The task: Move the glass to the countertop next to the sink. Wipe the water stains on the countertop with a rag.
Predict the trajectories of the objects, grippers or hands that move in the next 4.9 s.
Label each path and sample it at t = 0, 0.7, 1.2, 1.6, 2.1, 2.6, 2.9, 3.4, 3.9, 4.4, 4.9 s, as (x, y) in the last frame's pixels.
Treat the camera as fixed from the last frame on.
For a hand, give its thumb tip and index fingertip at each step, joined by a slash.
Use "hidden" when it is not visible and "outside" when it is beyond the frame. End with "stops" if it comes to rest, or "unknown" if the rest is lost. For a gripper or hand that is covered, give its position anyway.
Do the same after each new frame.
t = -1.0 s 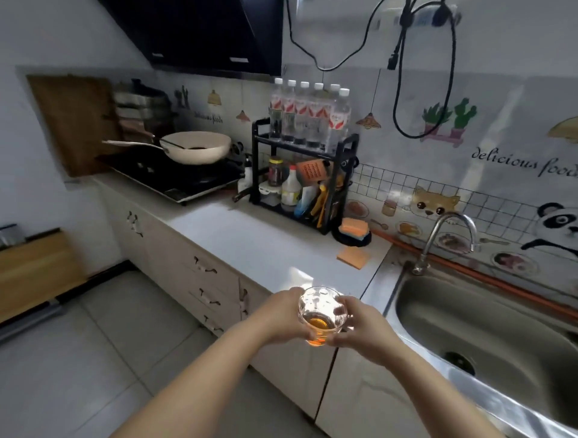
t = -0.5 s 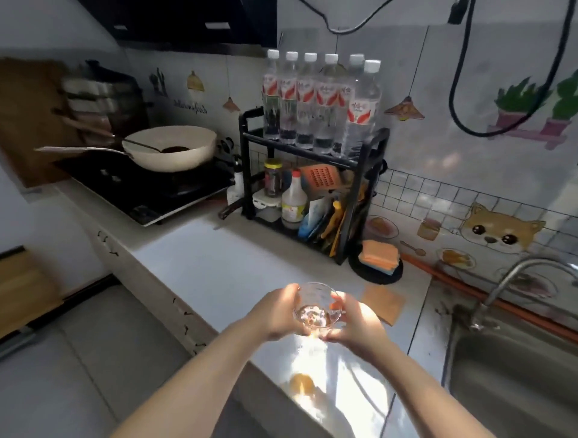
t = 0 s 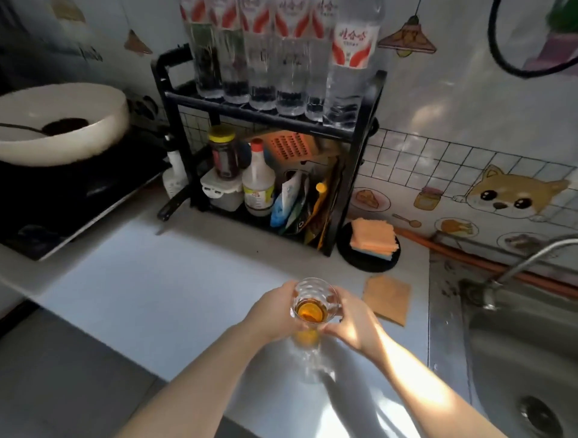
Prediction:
clear glass with amber liquid: (312, 304) (309, 289) (309, 290) (309, 290) (309, 290) (309, 290) (309, 290) hidden hidden hidden hidden
orange rag: (387, 298) (387, 298) (389, 292) (387, 293) (374, 313) (494, 387) outside hidden hidden hidden hidden
left hand: (316, 324)/(305, 284) (308, 306)/(306, 271) (299, 338)/(291, 299) (302, 338)/(294, 303) (310, 354)/(310, 320) (386, 394)/(378, 370) outside unknown
right hand: (314, 332)/(314, 294) (310, 312)/(317, 281) (359, 307)/(366, 282) (361, 301)/(370, 281) (369, 324)/(361, 308) (475, 394)/(472, 384) outside unknown

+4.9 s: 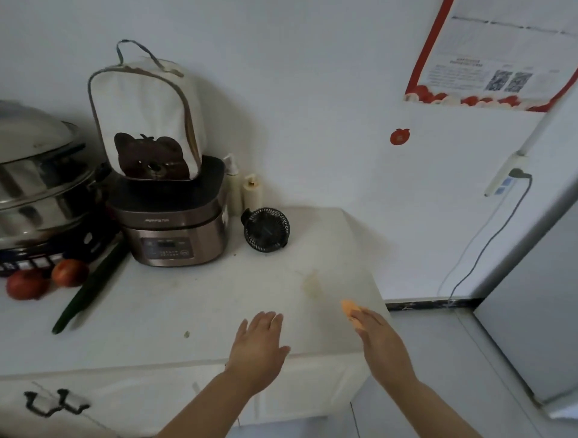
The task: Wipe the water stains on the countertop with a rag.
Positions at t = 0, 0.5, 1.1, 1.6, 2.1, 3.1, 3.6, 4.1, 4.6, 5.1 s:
orange rag: (351, 312) (327, 291) (317, 282) (328, 280) (311, 290) (297, 273) (314, 276) (308, 243) (300, 220) (300, 221)
left hand: (288, 337)/(280, 304) (282, 294)/(275, 272) (279, 297)/(270, 292) (278, 297)/(270, 292) (273, 301)/(268, 287) (268, 301)/(264, 293) (279, 284)/(273, 274) (284, 283)/(279, 278) (285, 286)/(281, 271) (284, 285)/(279, 281)
right hand: (357, 322)/(348, 313) (321, 298)/(322, 285) (306, 287)/(311, 287) (318, 289)/(322, 281) (310, 303)/(307, 292) (287, 281)/(291, 277) (308, 281)/(310, 281) (300, 250)/(302, 240) (291, 222)/(294, 215) (294, 236)/(298, 226)

